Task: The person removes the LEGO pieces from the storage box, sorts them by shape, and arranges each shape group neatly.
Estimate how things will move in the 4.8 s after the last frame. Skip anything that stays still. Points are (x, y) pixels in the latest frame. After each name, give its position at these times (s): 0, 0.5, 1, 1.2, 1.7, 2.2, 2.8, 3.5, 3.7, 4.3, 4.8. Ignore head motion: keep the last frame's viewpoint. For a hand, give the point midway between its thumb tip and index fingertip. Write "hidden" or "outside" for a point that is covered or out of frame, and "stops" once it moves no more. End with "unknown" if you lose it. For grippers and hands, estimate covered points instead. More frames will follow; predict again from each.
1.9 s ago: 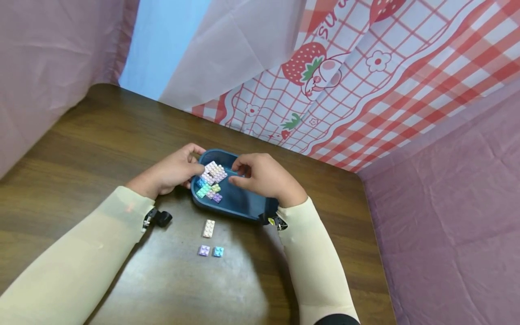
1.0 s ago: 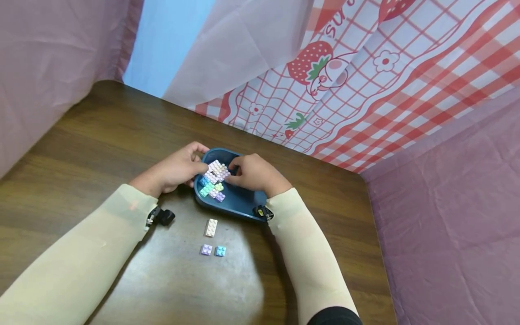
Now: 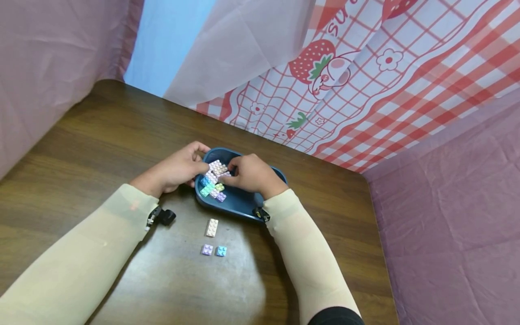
lilac rectangular LEGO brick: (225, 175) (225, 176) (227, 175) (229, 175) (235, 172) (239, 184) (233, 216) (229, 226) (228, 227) stops
right hand: (229, 177) (229, 179) (232, 178) (233, 178) (240, 173) (245, 186) (239, 219) (237, 232) (236, 233) stops

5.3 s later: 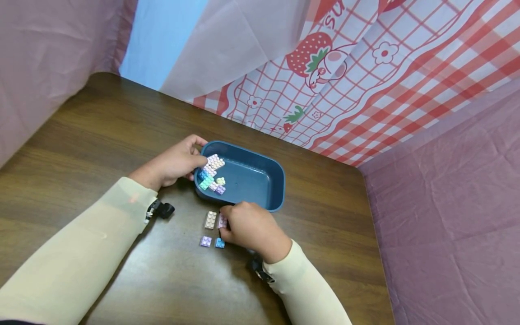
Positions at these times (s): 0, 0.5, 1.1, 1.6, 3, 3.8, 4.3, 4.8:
right hand: (231, 226) (230, 227) (225, 224) (234, 203) (233, 168) (225, 180) stops

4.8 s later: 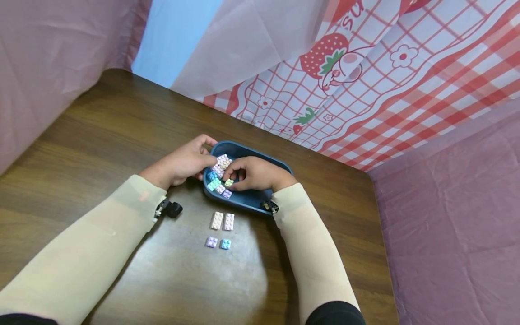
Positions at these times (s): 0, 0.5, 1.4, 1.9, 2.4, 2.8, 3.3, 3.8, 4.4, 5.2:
yellow-green square LEGO brick: (228, 182) (234, 180) (246, 220) (244, 238) (241, 244) stops
right hand: (233, 183) (238, 181) (250, 222) (246, 240) (246, 246) (244, 246) (243, 246) (242, 246) (241, 246) (258, 220)

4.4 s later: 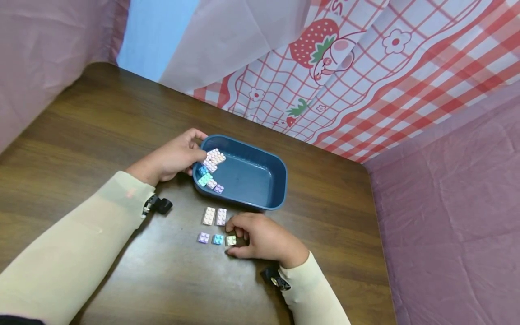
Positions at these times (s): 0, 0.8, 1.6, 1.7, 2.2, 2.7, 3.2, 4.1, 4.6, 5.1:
right hand: (233, 241) (249, 215) (245, 178) (243, 174) (237, 162) (227, 159) stops

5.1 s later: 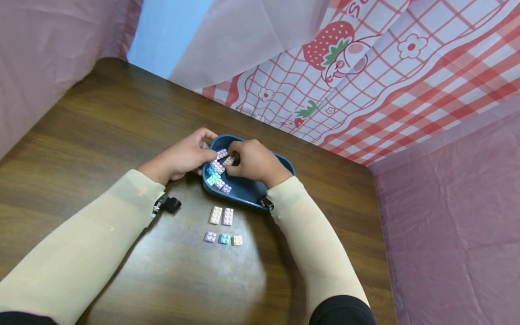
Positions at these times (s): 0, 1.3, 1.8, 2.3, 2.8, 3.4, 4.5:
cream rectangular LEGO brick: (229, 161) (247, 172) (252, 202) (247, 220) (241, 219) stops
right hand: (233, 161) (252, 173) (258, 205) (253, 222) (247, 221) (244, 218) (247, 221)

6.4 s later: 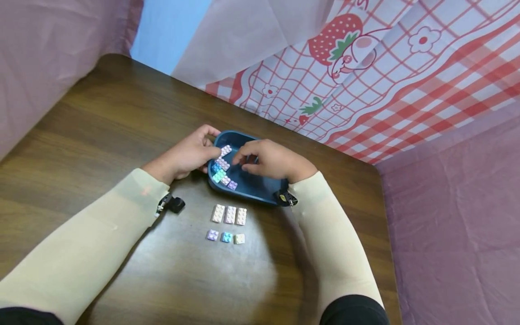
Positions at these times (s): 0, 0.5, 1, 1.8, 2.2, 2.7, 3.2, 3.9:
pink rectangular LEGO brick: (223, 164) (223, 164) (226, 166) (230, 166) (235, 164) (242, 160) (253, 168) (263, 191)
right hand: (244, 165) (233, 166) (229, 168) (233, 167) (241, 163) (247, 161) (258, 170) (266, 194)

